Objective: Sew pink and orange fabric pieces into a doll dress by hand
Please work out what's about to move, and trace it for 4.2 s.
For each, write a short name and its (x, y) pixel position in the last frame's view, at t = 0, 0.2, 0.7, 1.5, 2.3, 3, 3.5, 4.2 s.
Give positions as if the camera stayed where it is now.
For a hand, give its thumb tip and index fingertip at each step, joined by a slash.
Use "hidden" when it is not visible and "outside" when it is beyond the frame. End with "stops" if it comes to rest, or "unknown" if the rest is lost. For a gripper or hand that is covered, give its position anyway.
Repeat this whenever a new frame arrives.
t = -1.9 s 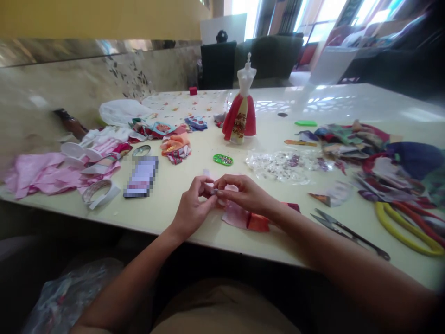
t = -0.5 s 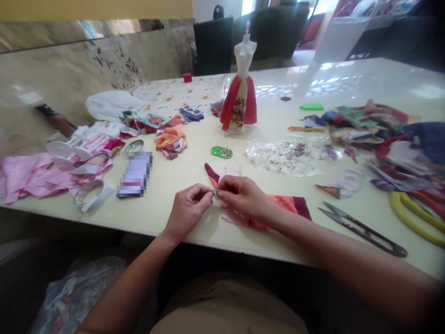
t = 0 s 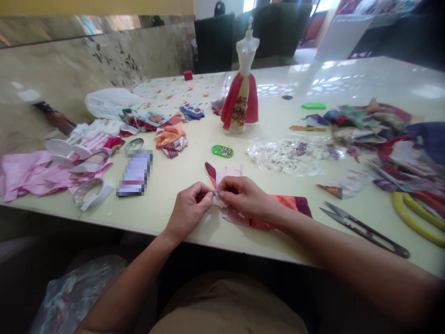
pink and orange fabric piece: (245, 218) (245, 218) (244, 218) (252, 205) (250, 205) (249, 205) (233, 207) (233, 183)
dark thread snips: (364, 229) (364, 229) (364, 229) hidden (344, 205) (315, 220) (227, 195) (211, 197)
left hand: (212, 193)/(212, 199) (213, 193)/(212, 199) (212, 191)/(210, 198) (212, 191)/(209, 198) (209, 190)/(207, 196) (208, 190)/(206, 194) (205, 188)/(204, 193) (203, 187)/(204, 193)
right hand: (220, 195)/(222, 199) (221, 195)/(223, 200) (221, 195)/(224, 198) (289, 182)/(285, 185) (349, 223)/(339, 219) (306, 209)/(305, 174) (219, 207)/(220, 198) (213, 191)/(228, 211)

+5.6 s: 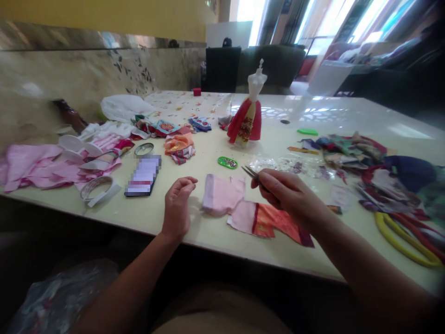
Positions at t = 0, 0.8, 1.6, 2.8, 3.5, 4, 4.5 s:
dark thread snips: (253, 174) (262, 181) outside (343, 231) (363, 239) stops
left hand: (194, 184)/(194, 188) (272, 179)/(256, 171) outside outside (203, 185)/(207, 176) unknown
right hand: (258, 174)/(255, 192) (265, 183)/(266, 188) unknown

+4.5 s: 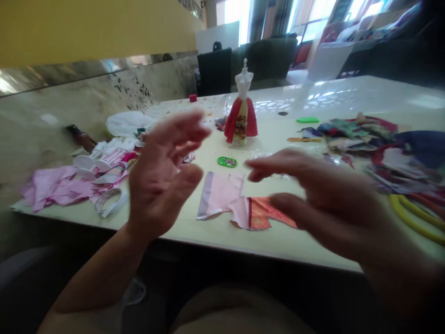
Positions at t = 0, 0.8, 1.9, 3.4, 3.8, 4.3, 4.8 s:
pink and orange fabric piece: (241, 207) (234, 196) (235, 195) (238, 195) stops
left hand: (215, 168)/(214, 137) (217, 205)/(219, 209) (236, 216)/(236, 223) (239, 213)/(233, 222) (237, 214)/(232, 222) stops
right hand: (253, 200)/(233, 186) (243, 222)/(236, 219) (241, 210)/(241, 217) (238, 215)/(238, 222) stops

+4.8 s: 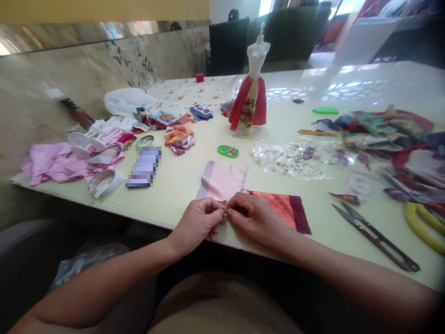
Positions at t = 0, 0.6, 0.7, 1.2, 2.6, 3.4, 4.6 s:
left hand: (228, 210)/(223, 218) (228, 208)/(221, 216) (227, 208)/(221, 215) (233, 204)/(230, 209) (232, 211)/(229, 213) stops
right hand: (231, 211)/(229, 217) (237, 203)/(232, 206) (237, 203)/(231, 205) (236, 205)/(233, 208) (238, 207)/(235, 210) stops

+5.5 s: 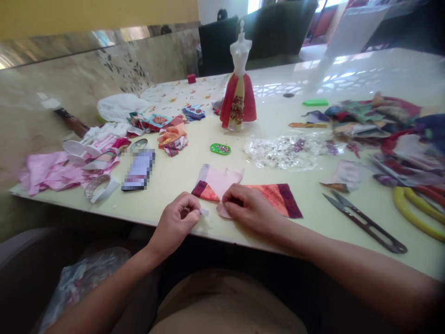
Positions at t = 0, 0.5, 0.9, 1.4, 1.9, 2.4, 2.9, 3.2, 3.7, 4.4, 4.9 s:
pink and orange fabric piece: (226, 186) (227, 189) (234, 196) (234, 198) (237, 200) (237, 199) (224, 193) (216, 190) (212, 186) (236, 199) (236, 199)
small white tape backing scrap: (204, 212) (213, 227) (214, 230) (215, 236) (212, 236) (204, 195) (198, 199) (193, 201) (185, 206) (410, 285) hidden
left hand: (200, 211)/(198, 215) (205, 221)/(209, 226) (208, 226)/(211, 229) (208, 233)/(212, 237) (205, 230)/(209, 234) (199, 195)/(201, 199) (183, 220)/(185, 224) (173, 226)/(177, 230) (179, 202)/(181, 206) unknown
right hand: (229, 205)/(226, 209) (234, 200)/(226, 204) (244, 218)/(237, 221) (243, 221)/(233, 219) (247, 224)/(243, 224) (243, 222)/(244, 226) (232, 205)/(225, 205) (221, 211)/(213, 207) (209, 204)/(203, 204) (422, 288)/(407, 293) outside

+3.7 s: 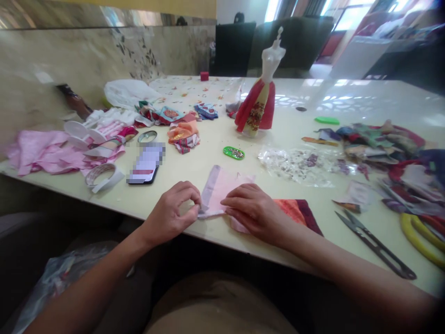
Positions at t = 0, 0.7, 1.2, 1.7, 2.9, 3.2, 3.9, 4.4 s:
pink and orange fabric piece: (225, 190) (252, 206) (252, 206) (252, 206) (237, 217) stops
small white tape backing scrap: (202, 209) (421, 310) hidden hidden hidden hidden hidden hidden
right hand: (227, 210)/(219, 208) (434, 315)/(416, 318) outside outside (237, 207)/(225, 216) (237, 208)/(227, 216) stops

